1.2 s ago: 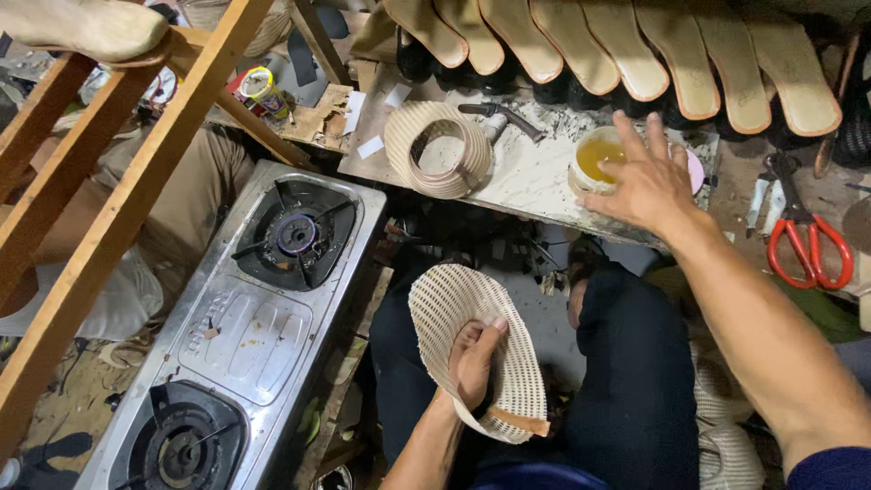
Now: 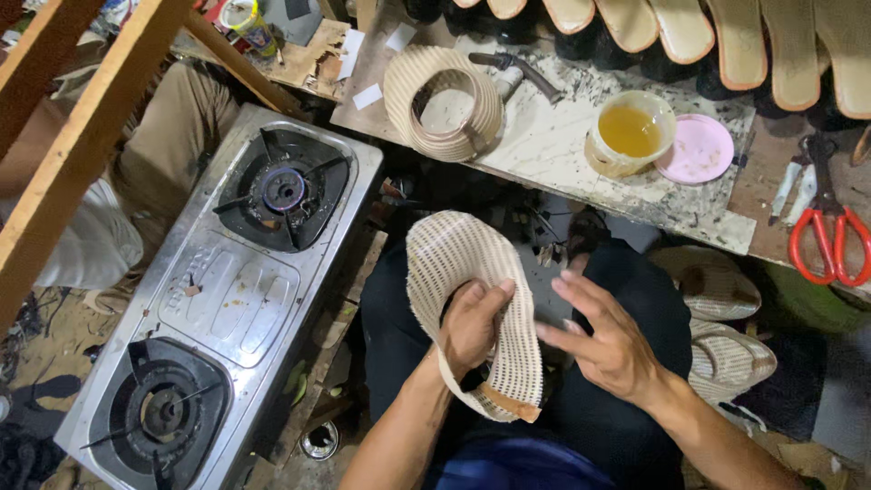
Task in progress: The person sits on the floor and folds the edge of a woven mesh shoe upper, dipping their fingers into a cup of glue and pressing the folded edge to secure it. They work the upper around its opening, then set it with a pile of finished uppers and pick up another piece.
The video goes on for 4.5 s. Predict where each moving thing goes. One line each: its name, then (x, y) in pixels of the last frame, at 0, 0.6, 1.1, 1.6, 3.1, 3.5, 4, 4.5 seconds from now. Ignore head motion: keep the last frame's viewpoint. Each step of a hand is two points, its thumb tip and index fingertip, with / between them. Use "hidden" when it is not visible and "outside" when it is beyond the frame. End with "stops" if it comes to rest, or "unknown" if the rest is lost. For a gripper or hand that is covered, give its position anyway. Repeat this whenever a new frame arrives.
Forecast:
beige woven mesh shoe upper with tan tab: (474, 310) (440, 313) (452, 315) (481, 305) (421, 333) (568, 298) (767, 436) (680, 443)
left hand: (507, 283)/(524, 289) (490, 306)/(492, 314) (471, 294)/(476, 292) (509, 302)/(526, 294) (490, 294)/(502, 293) (510, 319)/(514, 307) (496, 331)/(494, 322) (491, 340)/(490, 331)
right hand: (564, 329)/(539, 324) (567, 250)/(569, 219) (587, 218)/(596, 210) (558, 325)/(529, 301) (523, 393)/(559, 320) (630, 367)/(698, 323) (801, 472)/outside (744, 443)/(757, 438)

